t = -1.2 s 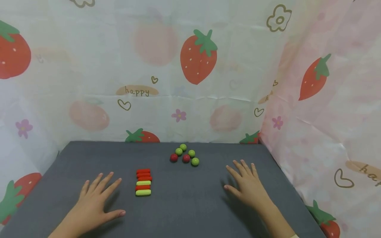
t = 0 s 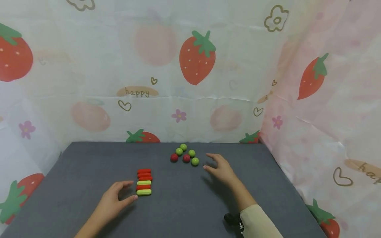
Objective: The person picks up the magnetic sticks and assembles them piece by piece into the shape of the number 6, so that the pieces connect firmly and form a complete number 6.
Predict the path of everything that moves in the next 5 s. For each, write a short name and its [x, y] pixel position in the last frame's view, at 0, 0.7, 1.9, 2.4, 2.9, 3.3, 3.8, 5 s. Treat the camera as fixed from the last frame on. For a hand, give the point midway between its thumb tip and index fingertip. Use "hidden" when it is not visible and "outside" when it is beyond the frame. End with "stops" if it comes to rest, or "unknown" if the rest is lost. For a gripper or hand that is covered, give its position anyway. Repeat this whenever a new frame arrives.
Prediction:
yellow magnetic stick: [144, 192] [144, 192] [144, 193] [145, 191] [152, 182] [160, 178] [172, 178] [182, 182]
green magnetic ball: [195, 161] [195, 161] [196, 162] [197, 163] [196, 168] [194, 175] [193, 178] [193, 182]
left hand: [138, 185] [141, 187] [142, 189] [143, 187] [149, 179] [158, 175] [168, 175] [178, 178]
right hand: [202, 157] [195, 157] [193, 158] [195, 160] [193, 164] [191, 170] [191, 173] [190, 178]

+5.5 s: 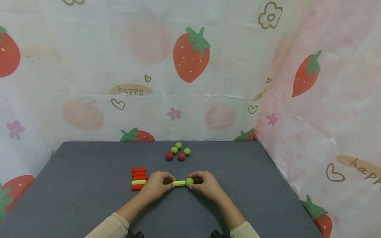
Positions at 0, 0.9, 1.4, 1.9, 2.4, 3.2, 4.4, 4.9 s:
red magnetic ball: [169, 156] [169, 156] [169, 156] [169, 156] [169, 156] [169, 155] [168, 163] [167, 179]
left hand: [175, 179] [178, 180] [180, 180] [176, 173] [170, 155] [170, 152] [169, 161] [168, 175]

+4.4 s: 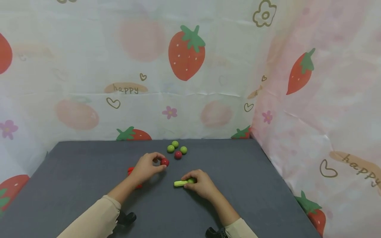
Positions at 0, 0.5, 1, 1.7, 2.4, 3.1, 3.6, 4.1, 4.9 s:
red magnetic ball: [165, 162] [164, 177] [167, 184] stops
left hand: [165, 160] [165, 174] [168, 179] [170, 180] [161, 178] [141, 180] [134, 181] stops

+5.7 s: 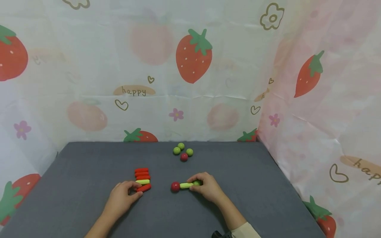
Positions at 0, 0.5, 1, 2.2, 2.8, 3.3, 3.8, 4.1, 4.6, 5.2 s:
yellow magnetic stick: [186, 185] [187, 185] [179, 184] [179, 183] [179, 183] [177, 183] [173, 181] stops
green magnetic ball: [196, 184] [197, 184] [190, 183] [189, 182] [189, 182] [187, 182] stops
red magnetic ball: [176, 186] [174, 185] [168, 183] [165, 181] stops
red magnetic stick: [144, 188] [148, 191] [151, 192] [160, 190] [164, 189] stops
left hand: [143, 185] [148, 188] [151, 190] [159, 188] [165, 188] stops
right hand: [186, 180] [185, 179] [179, 177] [177, 176] [178, 176] [177, 176] [183, 162] [186, 148] stops

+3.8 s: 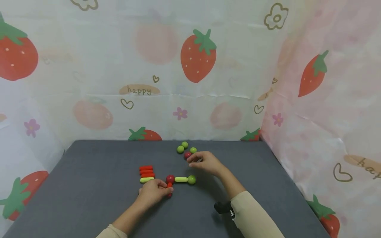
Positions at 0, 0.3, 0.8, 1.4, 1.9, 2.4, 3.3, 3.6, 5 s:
red magnetic stick: [170, 188] [170, 188] [169, 188] [170, 188] [170, 188] [170, 187] [175, 181] stops
green magnetic ball: [193, 150] [193, 150] [193, 150] [193, 151] [195, 150] [197, 152] [185, 181] [182, 188] [174, 188]
left hand: [169, 184] [169, 184] [169, 185] [169, 185] [169, 185] [171, 184] [174, 179] [174, 177] [174, 176]
right hand: [187, 161] [190, 147] [191, 145] [190, 148] [192, 147] [194, 149] [184, 176] [181, 182] [174, 182]

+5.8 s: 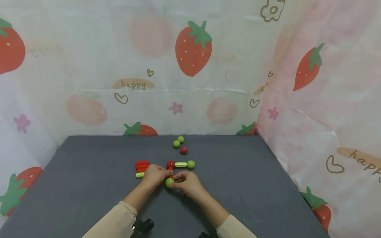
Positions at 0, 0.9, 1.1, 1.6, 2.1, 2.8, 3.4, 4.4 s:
yellow magnetic stick: [141, 175] [141, 175] [141, 175] [141, 175] [142, 175] [143, 177] [149, 185] [157, 192]
left hand: [169, 170] [166, 172] [159, 168] [143, 169] [142, 172] [142, 174] [148, 182] [156, 190]

